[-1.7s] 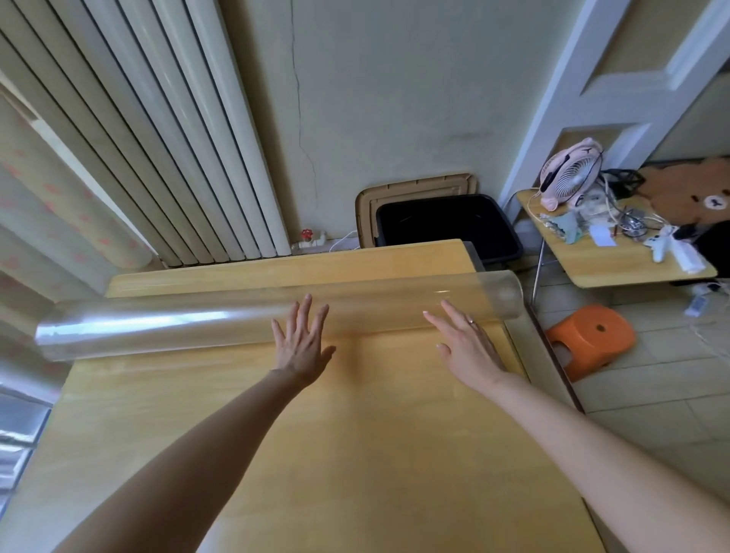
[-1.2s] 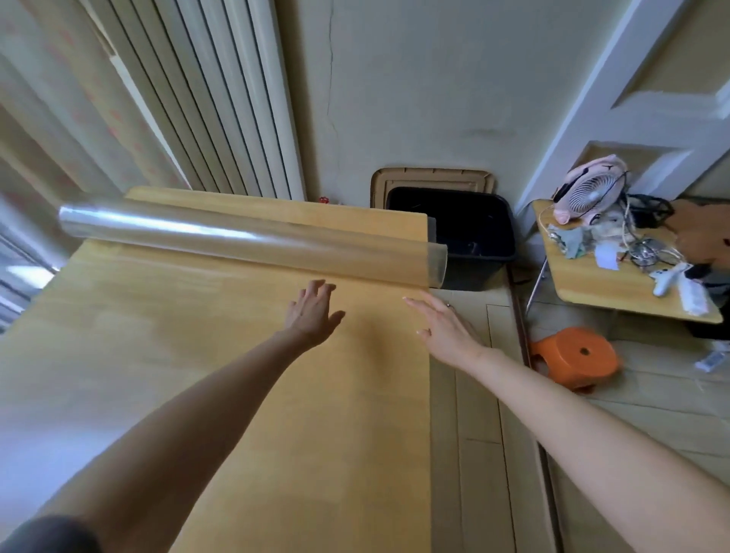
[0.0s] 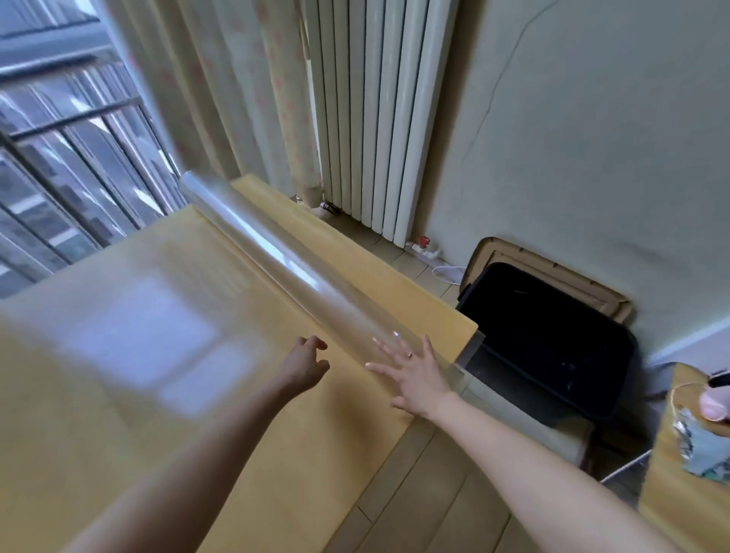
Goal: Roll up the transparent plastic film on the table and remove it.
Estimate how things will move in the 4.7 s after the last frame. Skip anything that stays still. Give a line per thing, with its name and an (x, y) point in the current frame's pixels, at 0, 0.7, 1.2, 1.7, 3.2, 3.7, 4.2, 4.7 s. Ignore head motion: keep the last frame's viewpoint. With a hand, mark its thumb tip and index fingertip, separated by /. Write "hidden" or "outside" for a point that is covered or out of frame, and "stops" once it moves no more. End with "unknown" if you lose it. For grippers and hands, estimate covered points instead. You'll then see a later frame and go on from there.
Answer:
transparent plastic film roll: (314, 285) (346, 265) (351, 271) (356, 268) (481, 176) (555, 204) (584, 249) (602, 309)
left hand: (326, 359)/(323, 344) (369, 267)/(325, 263) (370, 242)/(322, 257) (361, 235)/(330, 256) (530, 169)/(518, 163) (621, 168)/(583, 164) (645, 212)/(630, 205) (669, 232)/(646, 218)
right hand: (385, 401)/(367, 357) (423, 328)/(417, 288) (391, 274)/(398, 268) (398, 272)/(386, 265) (540, 199)/(538, 181) (609, 167)/(606, 154) (643, 206)/(635, 204) (647, 265)/(642, 272)

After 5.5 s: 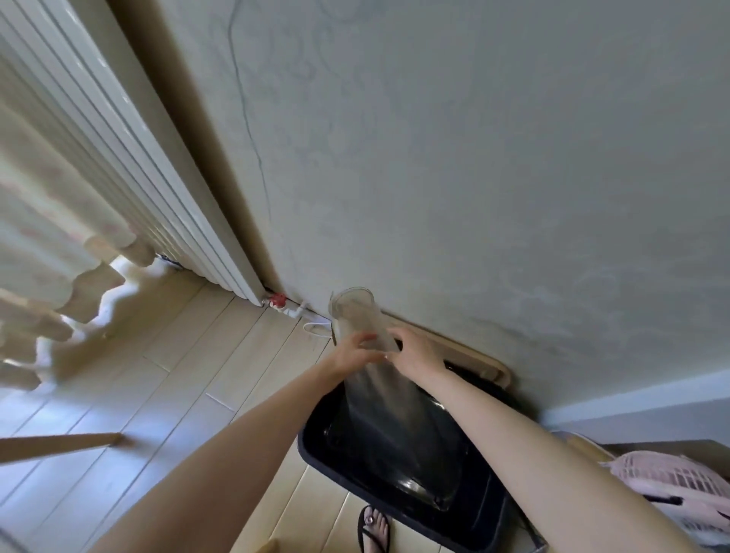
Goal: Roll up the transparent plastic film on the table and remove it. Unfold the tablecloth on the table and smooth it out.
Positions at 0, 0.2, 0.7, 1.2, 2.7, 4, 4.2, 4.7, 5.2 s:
transparent plastic film roll: (382, 393) outside stops
left hand: (389, 359)/(377, 338) (364, 369)/(363, 358) (276, 430)/(284, 420) outside unknown
right hand: (385, 350)/(385, 325) (373, 359)/(376, 341) (308, 431)/(302, 421) outside unknown

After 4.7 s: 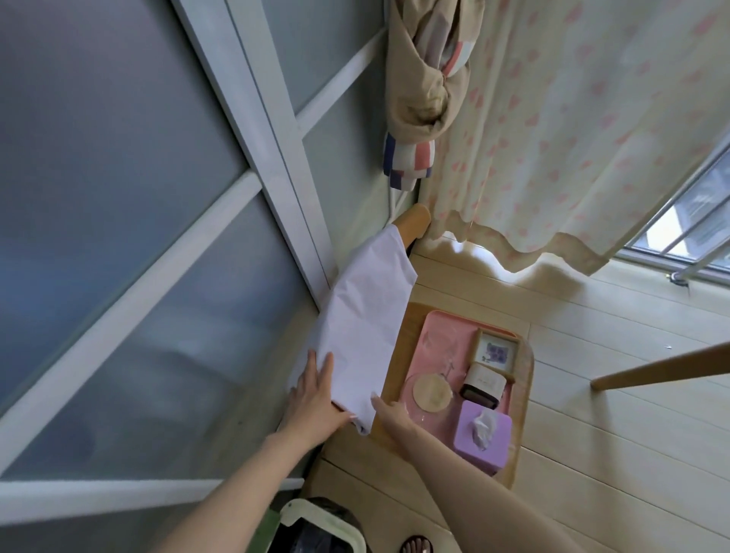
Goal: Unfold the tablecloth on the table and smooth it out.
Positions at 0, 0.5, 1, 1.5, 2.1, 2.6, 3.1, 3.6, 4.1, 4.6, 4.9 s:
white tablecloth with scalloped print: (359, 325) (368, 328) (381, 271) (465, 232) outside outside outside outside outside outside outside
left hand: (358, 409)/(328, 348) (342, 434)/(331, 377) (314, 361)/(317, 333) (336, 256)/(335, 240) outside outside outside outside outside outside outside
right hand: (372, 391)/(392, 407) (391, 402)/(400, 414) (405, 281)/(418, 287) (669, 129)/(690, 134) unknown

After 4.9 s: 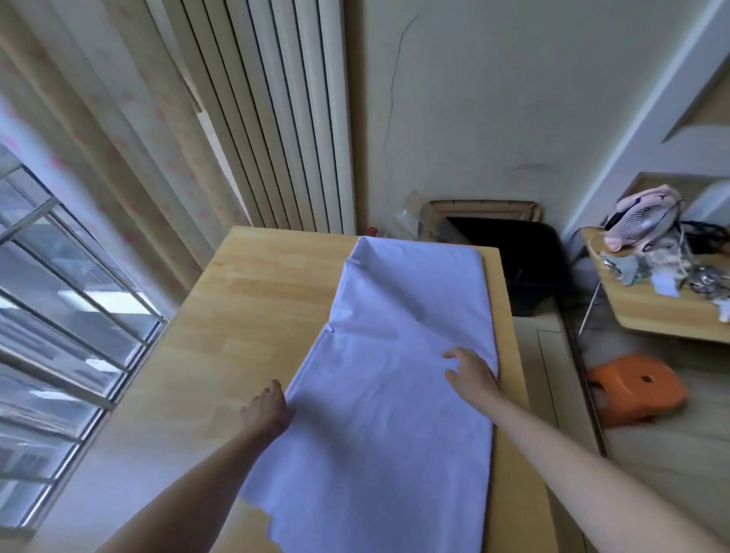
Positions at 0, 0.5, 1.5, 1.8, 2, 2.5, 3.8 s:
white tablecloth with scalloped print: (399, 388) (395, 388) (399, 411) (384, 414) (357, 413) (358, 435) (382, 379)
left hand: (291, 406)/(276, 392) (302, 398)/(303, 400) (327, 440)/(314, 447) (292, 415)/(287, 413) (232, 408)/(227, 408) (209, 425)/(204, 418) (388, 351)/(381, 313)
right hand: (450, 371)/(445, 357) (352, 406)/(358, 404) (433, 401)/(443, 410) (454, 391)/(465, 405) (473, 401)/(478, 412) (500, 473)/(498, 474) (430, 282)/(432, 283)

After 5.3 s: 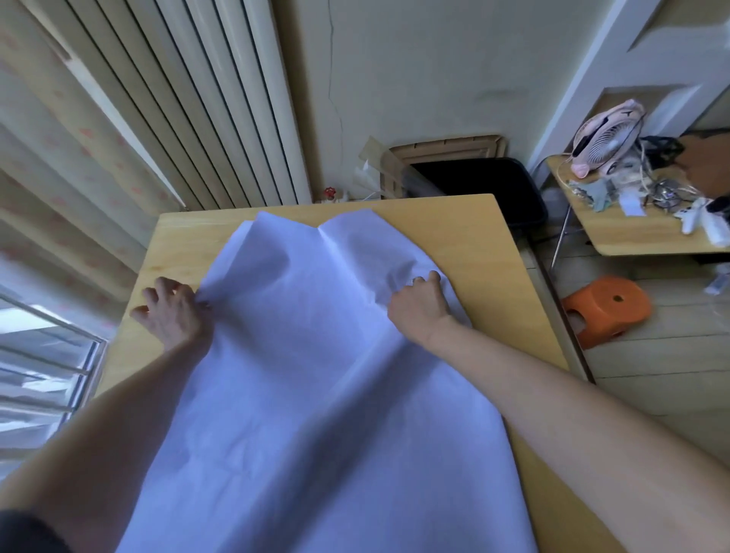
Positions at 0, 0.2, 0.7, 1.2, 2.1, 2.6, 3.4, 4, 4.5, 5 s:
white tablecloth with scalloped print: (336, 382) (327, 389) (336, 400) (347, 380) (371, 325) (359, 329) (345, 388) (342, 417) (353, 432) (333, 451)
left hand: (198, 308)/(185, 301) (202, 314)/(167, 292) (327, 387)/(331, 337) (330, 334)/(325, 302) (297, 223)/(299, 220) (349, 272)/(344, 244) (295, 470)/(292, 423) outside/(203, 506) outside outside
right hand: (403, 301)/(400, 302) (382, 319)/(399, 302) (402, 354)/(433, 344) (460, 303)/(496, 305) (505, 266)/(516, 278) (461, 271)/(470, 246) outside/(352, 489) outside outside outside

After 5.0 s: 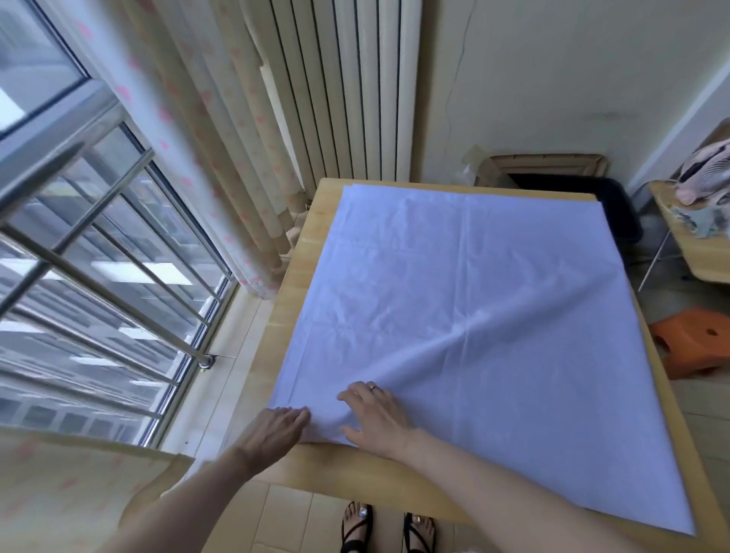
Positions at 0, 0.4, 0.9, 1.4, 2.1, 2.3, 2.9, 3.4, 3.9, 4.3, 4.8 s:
white tablecloth with scalloped print: (462, 325) (457, 327) (456, 325) (467, 332) (457, 327) (451, 323) (464, 303) (465, 290) (471, 283) (478, 289) (474, 300)
left hand: (291, 433)/(299, 423) (313, 364)/(309, 345) (281, 460)/(308, 416) (301, 418)/(292, 429) (333, 337)/(332, 313) (336, 298)/(337, 274) (352, 256)/(354, 235) (374, 225)/(373, 224) (395, 216)/(391, 222) (401, 202)/(392, 216) (436, 237)/(436, 223)
right hand: (342, 427)/(343, 398) (339, 374)/(342, 374) (512, 347)/(517, 358) (690, 429)/(713, 442) (485, 289)/(490, 277) (459, 275)/(461, 262) (446, 292)/(451, 279) (516, 256)/(524, 258) (630, 237)/(625, 244) (601, 267)/(630, 267) (485, 381)/(523, 327)

